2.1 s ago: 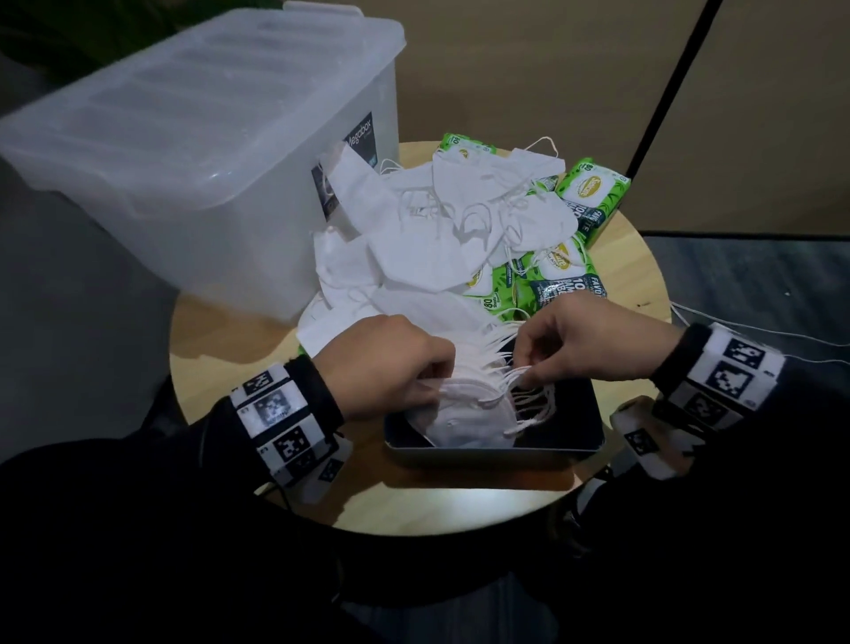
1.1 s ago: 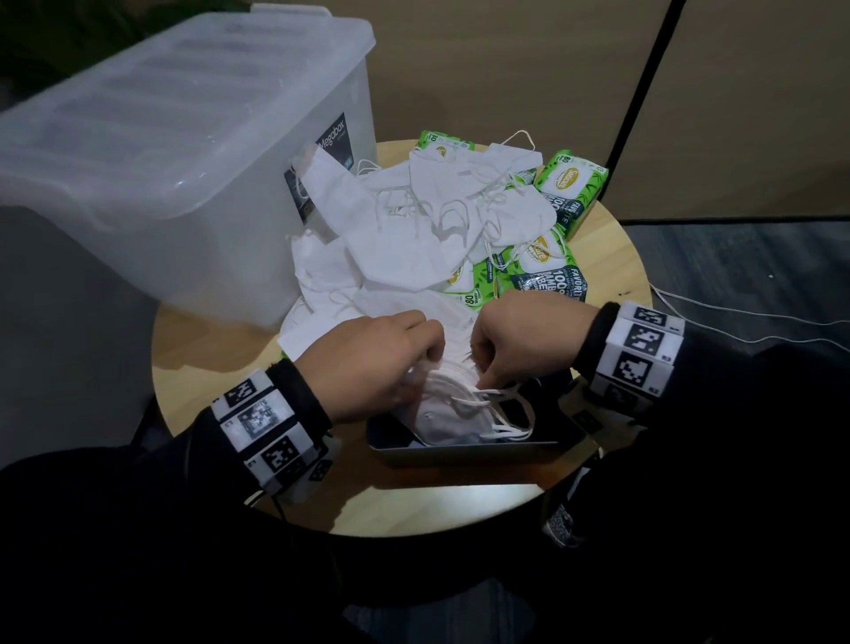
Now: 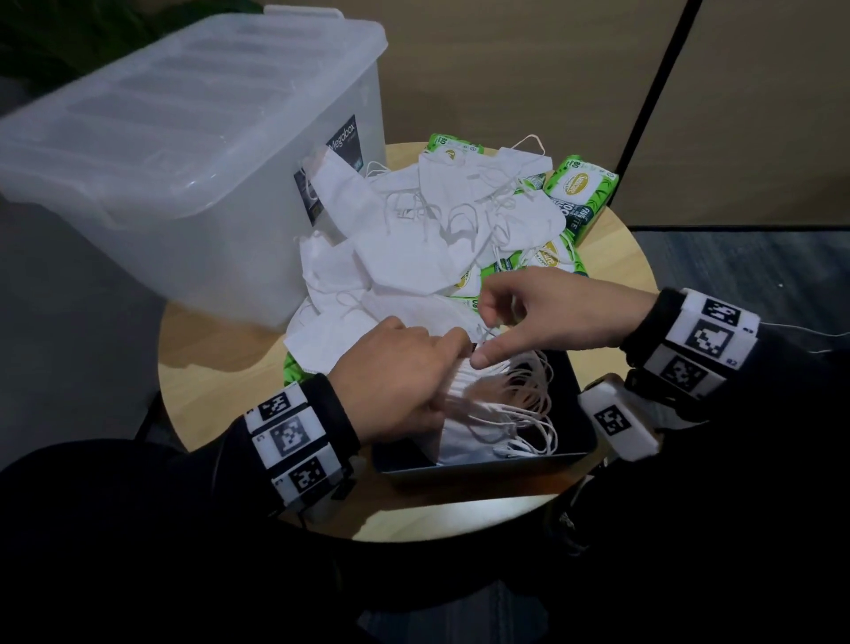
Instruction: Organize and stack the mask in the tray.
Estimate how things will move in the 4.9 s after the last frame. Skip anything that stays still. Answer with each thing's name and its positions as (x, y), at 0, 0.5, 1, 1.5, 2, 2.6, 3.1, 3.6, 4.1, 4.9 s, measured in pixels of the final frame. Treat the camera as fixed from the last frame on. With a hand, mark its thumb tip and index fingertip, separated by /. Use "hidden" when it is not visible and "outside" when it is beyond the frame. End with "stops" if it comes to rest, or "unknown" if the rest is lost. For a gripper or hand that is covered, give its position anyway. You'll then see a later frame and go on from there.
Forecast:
stack of white masks: (467, 405) (431, 372) (445, 356) (467, 361) (454, 357) (451, 368) (455, 380) (440, 384) stops
white folded mask: (405, 258) (405, 258) (405, 258) (405, 258) (405, 258) (405, 258) (405, 258) (405, 258) (418, 237) (388, 193)
white folded mask: (529, 220) (529, 220) (529, 220) (529, 220) (529, 220) (529, 220) (529, 220) (529, 220) (523, 200) (477, 198)
left hand: (447, 408)/(455, 355) (421, 369)/(439, 326) (413, 362)/(426, 332) (444, 366)/(452, 324) (444, 363)/(439, 325) (442, 387)/(449, 316) (432, 378)/(453, 309) (401, 283)/(416, 230) (399, 220)/(386, 235) (375, 182)/(382, 174)
right hand: (469, 362)/(490, 328) (488, 364)/(492, 355) (493, 312)/(513, 315) (496, 320)/(510, 330) (509, 325)/(511, 324) (499, 360)/(484, 342) (516, 284)/(507, 283) (556, 203)/(564, 207) (542, 225)/(547, 218) (506, 189)/(499, 185)

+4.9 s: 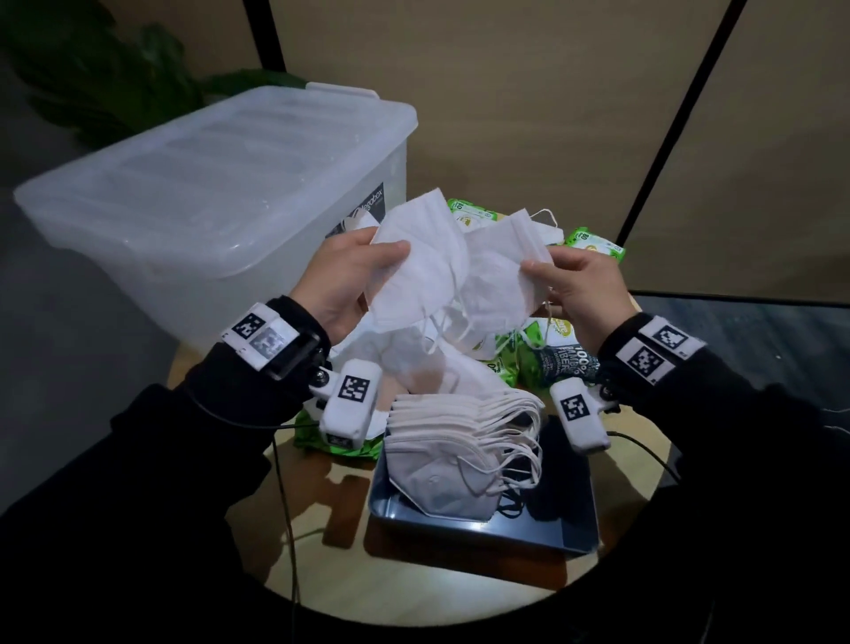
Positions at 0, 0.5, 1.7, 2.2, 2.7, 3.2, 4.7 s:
white folded mask: (418, 263) (411, 268) (430, 265) (435, 282) (412, 353) (459, 490) (445, 482)
white folded mask: (502, 272) (511, 277) (445, 275) (444, 288) (421, 359) (463, 495) (449, 489)
left hand: (406, 252)/(413, 244) (398, 258)/(402, 245) (407, 263)/(409, 236) (403, 279)/(409, 256) (394, 309)/(403, 287) (440, 469)/(449, 455) (455, 378)/(443, 363)
right hand: (528, 264)/(522, 259) (542, 246)/(535, 247) (470, 296)/(491, 312) (485, 313)/(500, 305) (529, 318)/(561, 333) (509, 469)/(524, 476) (561, 264)/(554, 272)

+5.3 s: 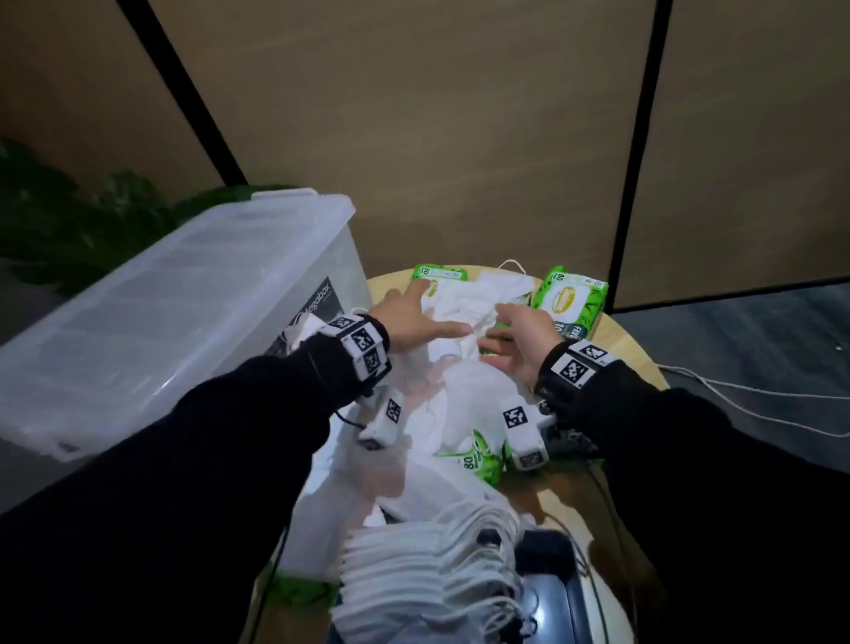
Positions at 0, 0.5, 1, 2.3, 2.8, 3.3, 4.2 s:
white folded mask: (454, 308) (440, 302) (365, 189) (378, 368) (363, 361) (383, 353) (354, 400)
white folded mask: hidden hidden hidden (496, 357) (443, 354) (375, 371) (348, 413)
left hand: (473, 332)/(426, 281) (403, 330)/(409, 294) (399, 265)/(390, 224) (336, 356)/(346, 356) (346, 397)/(350, 367) (351, 393)/(339, 362) (326, 422)/(327, 393)
right hand: (495, 309)/(490, 318) (464, 318)/(465, 331) (493, 282)/(491, 294) (519, 348)/(519, 345) (461, 369)/(468, 355) (400, 382)/(393, 360) (437, 375)/(437, 392)

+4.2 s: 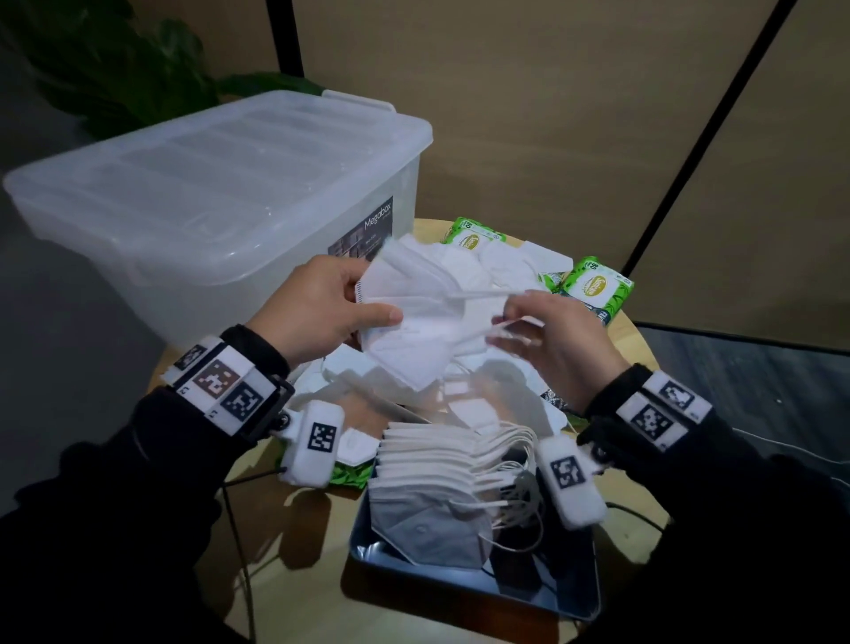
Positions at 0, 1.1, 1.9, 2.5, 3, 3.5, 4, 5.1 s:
white folded mask: (409, 312) (428, 433) (439, 517) (428, 532) hidden hidden hidden hidden
white folded mask: (418, 316) (437, 439) (442, 524) (431, 538) hidden hidden hidden hidden
white folded mask: hidden (461, 330) (461, 330) (461, 330) (463, 306) (418, 244) (446, 299) (428, 270)
white folded mask: hidden (528, 314) (528, 314) (528, 314) (528, 314) (528, 313) (508, 314) (435, 279)
left hand: (399, 319)/(403, 294) (410, 399)/(400, 367) (389, 503)/(376, 485) (428, 341)/(422, 344) (483, 345)/(456, 302) (400, 254)/(403, 217) (462, 282)/(434, 281) (399, 213)/(368, 275)
right hand: (507, 306)/(511, 317) (477, 458)/(505, 435) (531, 493)/(523, 486) (520, 320)/(515, 322) (469, 327)/(464, 320) (532, 336)/(552, 332) (513, 283)/(524, 302) (491, 281)/(528, 305)

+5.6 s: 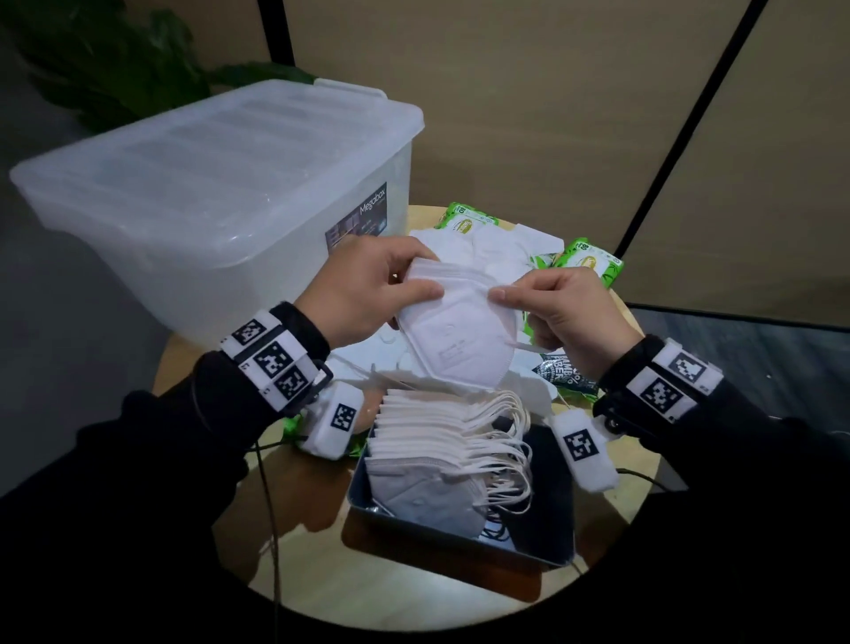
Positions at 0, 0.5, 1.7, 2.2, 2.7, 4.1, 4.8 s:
stack of white masks: (441, 458) (441, 458) (480, 488) (466, 465) (455, 445) (434, 472) (434, 472)
white folded mask: (456, 323) (431, 416) hidden hidden hidden hidden hidden
white folded mask: (462, 328) (438, 431) hidden hidden hidden hidden hidden
white folded mask: (446, 247) (446, 247) (446, 247) (446, 247) (446, 247) (446, 247) (461, 263)
left hand: (434, 290)/(433, 279) (400, 382)/(394, 380) (428, 516)/(467, 430) (442, 512)/(469, 396) (436, 433)/(447, 355) (423, 297)/(447, 262) (439, 249)/(477, 195)
right hand: (494, 297)/(512, 310) (523, 389)/(532, 390) (494, 373)/(499, 377) (479, 391)/(466, 375) (481, 439)/(466, 399) (501, 295)/(523, 292) (493, 300)/(523, 293)

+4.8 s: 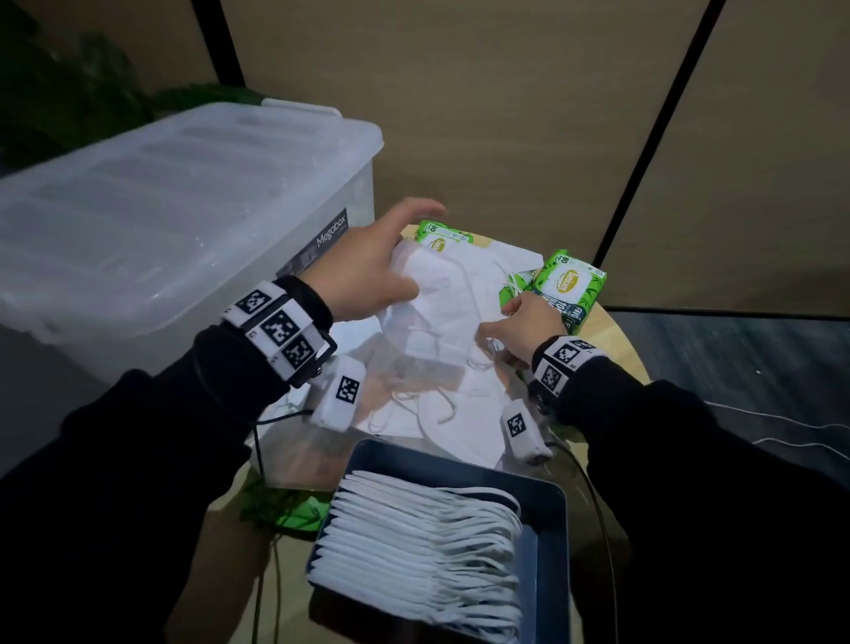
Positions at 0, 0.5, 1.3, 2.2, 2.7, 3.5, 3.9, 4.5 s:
white folded mask: (432, 299) (411, 298) (381, 289) (410, 299) (384, 293) (382, 290) (376, 295) (377, 309)
left hand: (406, 286)/(443, 223) (381, 300)/(375, 295) (359, 313)/(361, 252) (403, 315)/(393, 295) (378, 304)/(387, 287) (369, 300)/(373, 267) (365, 310)/(369, 271) (363, 313)/(366, 272)
right hand: (472, 330)/(505, 319) (504, 320)/(509, 323) (511, 302)/(516, 304) (475, 256)/(449, 262) (451, 277)/(436, 302) (427, 338)/(442, 359) (435, 292)/(451, 320) (484, 314)/(480, 321)

